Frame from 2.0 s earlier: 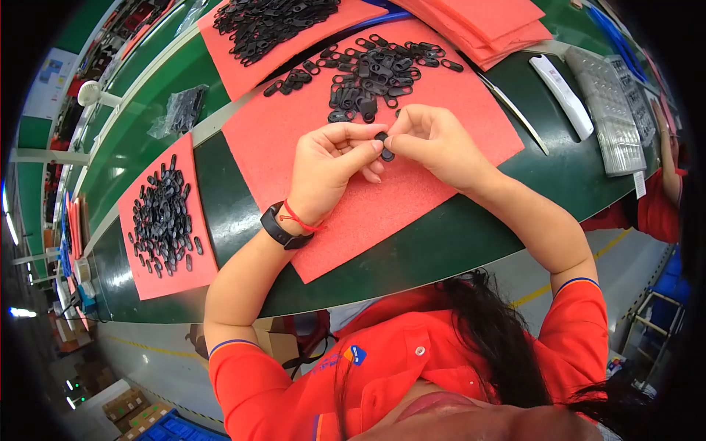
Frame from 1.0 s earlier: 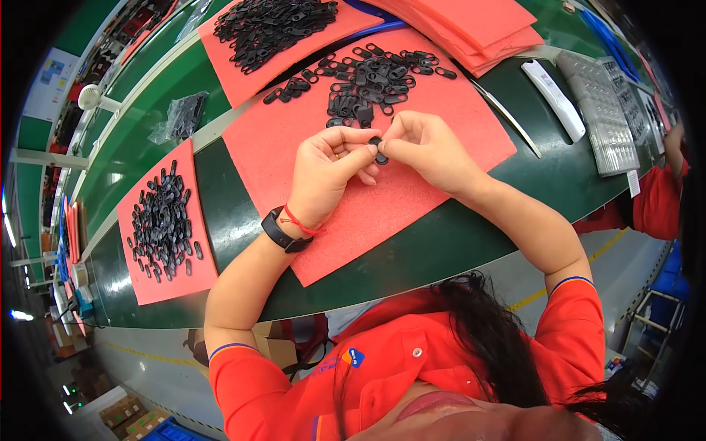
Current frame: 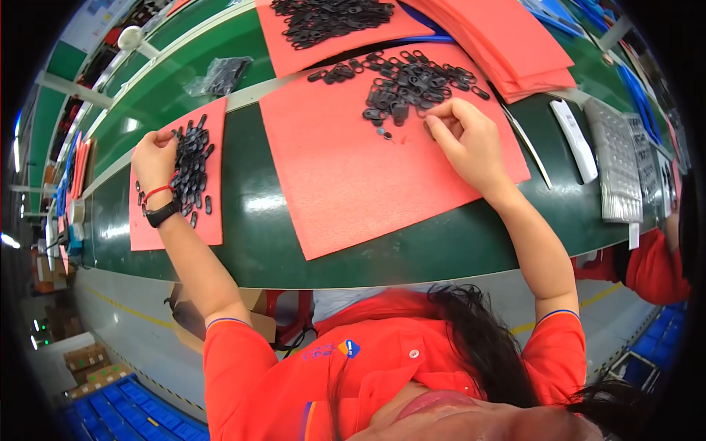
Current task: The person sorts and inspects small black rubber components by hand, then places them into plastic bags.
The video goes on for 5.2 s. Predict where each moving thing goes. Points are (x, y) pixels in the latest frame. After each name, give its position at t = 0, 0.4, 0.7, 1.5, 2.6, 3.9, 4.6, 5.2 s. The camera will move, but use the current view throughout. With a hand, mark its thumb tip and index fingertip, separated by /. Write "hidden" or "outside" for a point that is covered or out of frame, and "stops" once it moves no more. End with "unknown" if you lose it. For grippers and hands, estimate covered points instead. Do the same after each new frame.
black oval rubber piece: hidden hidden hidden (378, 120) (379, 132) (371, 139) (391, 141) (388, 144)
small black round disc: (379, 131) (379, 131) (379, 131) (404, 146) hidden hidden hidden hidden
left hand: (173, 136)/(167, 135) (340, 117)/(338, 110) (383, 117)/(389, 105) (377, 107)/(378, 107) (381, 135)/(381, 122) (374, 140)/(377, 125) (386, 143)/(393, 124) (391, 147)/(396, 125)
right hand: (434, 118)/(437, 117) (434, 127)/(436, 122) (406, 144)/(400, 124) (412, 156)/(419, 148) (409, 161)/(418, 151) (410, 140)/(396, 133) (422, 142)/(413, 130) (417, 149)/(414, 142)

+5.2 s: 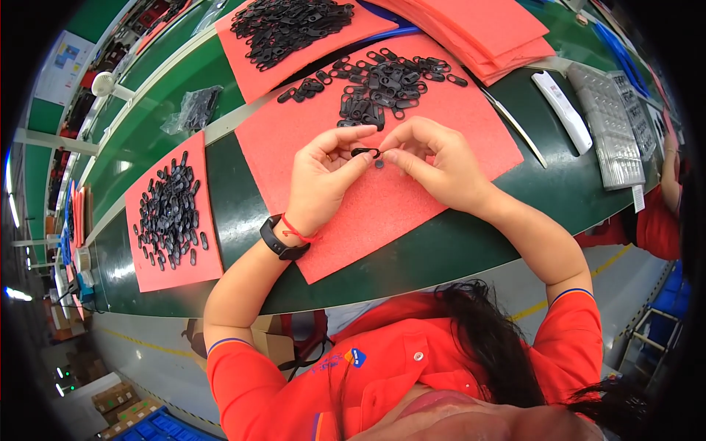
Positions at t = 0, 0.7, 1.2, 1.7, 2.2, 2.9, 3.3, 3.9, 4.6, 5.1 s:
black oval rubber piece: (365, 152) (375, 155) (377, 153) (378, 153) (378, 154) (381, 161) (382, 164) (381, 158) (374, 167) (373, 167)
left hand: (369, 155)/(370, 130) (370, 155)/(371, 136) (373, 156)/(373, 138) (375, 157)/(375, 141) (373, 155)/(376, 144) (376, 159)/(380, 146) (376, 160)/(380, 150) (375, 155)/(381, 141) (367, 159)/(375, 151) (367, 160)/(374, 150)
right hand: (396, 152)/(392, 145) (392, 152)/(391, 147) (386, 160)/(391, 145) (386, 157)/(391, 143) (384, 161)/(388, 144) (387, 156)/(391, 155) (386, 158)/(393, 159) (391, 152)/(391, 156) (385, 163)/(386, 165) (385, 164)/(387, 166)

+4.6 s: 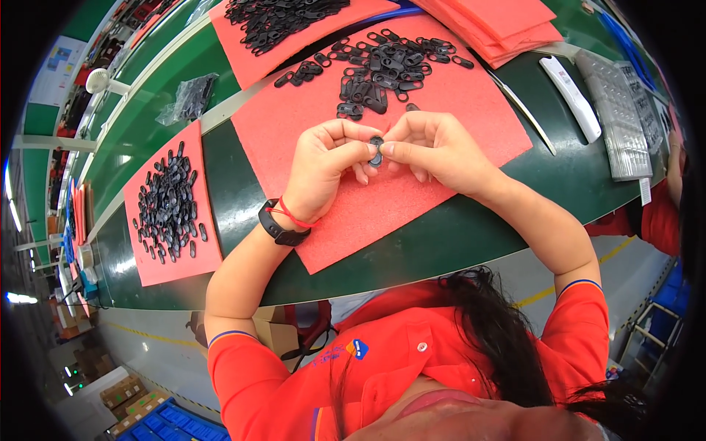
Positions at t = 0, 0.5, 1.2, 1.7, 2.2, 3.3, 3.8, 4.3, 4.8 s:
black oval rubber piece: (376, 152) (375, 153) (153, 180) hidden hidden hidden hidden hidden hidden
black oval rubber piece: hidden hidden hidden hidden (353, 118) (379, 132) (384, 145) (379, 139) (378, 126)
small grey round disc: hidden hidden (385, 149) hidden hidden (384, 134) (383, 135) (374, 131) hidden
left hand: (369, 145)/(377, 136) (369, 145)/(376, 135) (155, 186)/(151, 178) (253, 106)/(249, 93) (350, 116)/(343, 109) (368, 131)/(371, 123) (384, 145)/(386, 131) (378, 137)/(375, 123) (376, 133)/(377, 112)
right hand: (387, 148)/(389, 151) (388, 149)/(390, 152) (393, 151)/(386, 140) (395, 148)/(391, 136) (390, 163)/(396, 152) (391, 163)/(387, 155) (403, 132)/(398, 122) (399, 137)/(402, 130) (395, 135)/(394, 123)

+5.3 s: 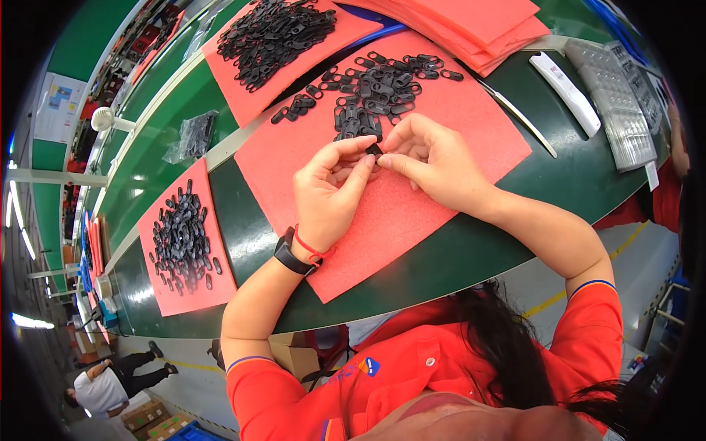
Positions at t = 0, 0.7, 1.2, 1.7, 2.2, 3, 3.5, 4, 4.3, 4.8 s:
black oval rubber piece: (374, 152) (375, 152) (376, 154) (374, 159) (381, 165) (382, 171) (379, 161) (377, 168) (371, 154) (267, 137)
left hand: (371, 160)/(371, 139) (370, 159)/(370, 138) (374, 161)/(373, 142) (370, 158)/(374, 144) (373, 162)/(379, 147) (378, 166)/(380, 158) (372, 157)/(376, 141) (372, 163)/(377, 152) (364, 153)/(372, 137) (261, 149)/(273, 131)
right hand: (386, 157)/(393, 146) (386, 158)/(395, 148) (388, 155)/(394, 144) (384, 160)/(385, 150) (386, 160)/(390, 156) (387, 165)/(396, 165) (386, 154)/(390, 155) (384, 162)/(390, 164) (386, 148)/(385, 153) (413, 119)/(409, 118)

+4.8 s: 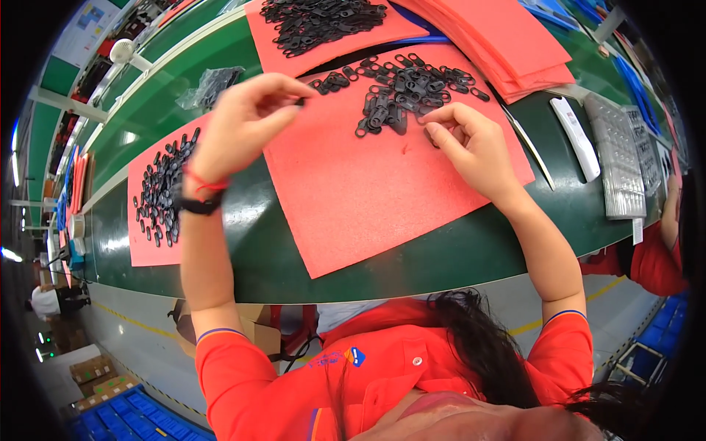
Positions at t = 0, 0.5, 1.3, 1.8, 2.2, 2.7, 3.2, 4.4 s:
black oval rubber piece: (299, 101) (181, 153) hidden hidden hidden hidden hidden hidden
pile of black oval rubber rings: (413, 90) (413, 90) (417, 87) (403, 91) (384, 94) (397, 108) (406, 124) (406, 124)
pile of assembled black rubber pieces: (162, 190) (162, 190) (162, 190) (162, 190) (162, 190) (162, 190) (162, 190) (179, 192)
left hand: (290, 111)/(306, 98) (180, 157)/(177, 147) (383, 139)/(403, 114) (368, 130)/(347, 87) (374, 138)/(358, 84) (407, 125)/(403, 73) (272, 191)/(241, 152) (170, 205)/(150, 199)
right hand: (439, 123)/(435, 120) (437, 135)/(441, 127) (431, 130)/(427, 120) (444, 96)/(456, 65) (424, 110)/(421, 76) (401, 81)/(394, 63) (421, 98)/(411, 85) (427, 99)/(417, 86)

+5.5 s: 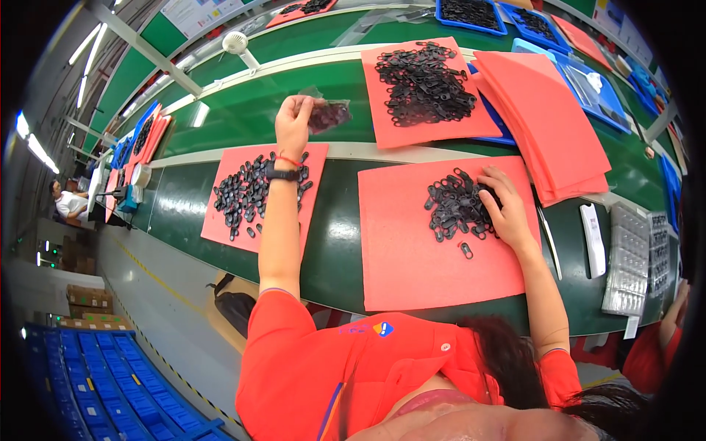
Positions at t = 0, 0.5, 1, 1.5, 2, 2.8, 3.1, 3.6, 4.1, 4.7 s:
clear plastic bag of black parts: (327, 114) (394, 232) (399, 206) (385, 216) (382, 205) (384, 216) (383, 211) (382, 216) stops
left hand: (310, 99)/(315, 101) (404, 208)/(410, 200) (385, 208)/(402, 188) (381, 222)/(388, 208) (376, 212)/(384, 199) (382, 229)/(392, 206) (377, 225)/(387, 202) (376, 231)/(389, 204) stops
right hand: (486, 193)/(485, 178) (409, 234)/(407, 224) (426, 215)/(420, 211) (412, 232)/(406, 230) (407, 251)/(399, 224) (401, 255)/(395, 225) (401, 256)/(394, 224) (398, 258)/(395, 234) (400, 261)/(396, 238) (398, 259)/(396, 241)

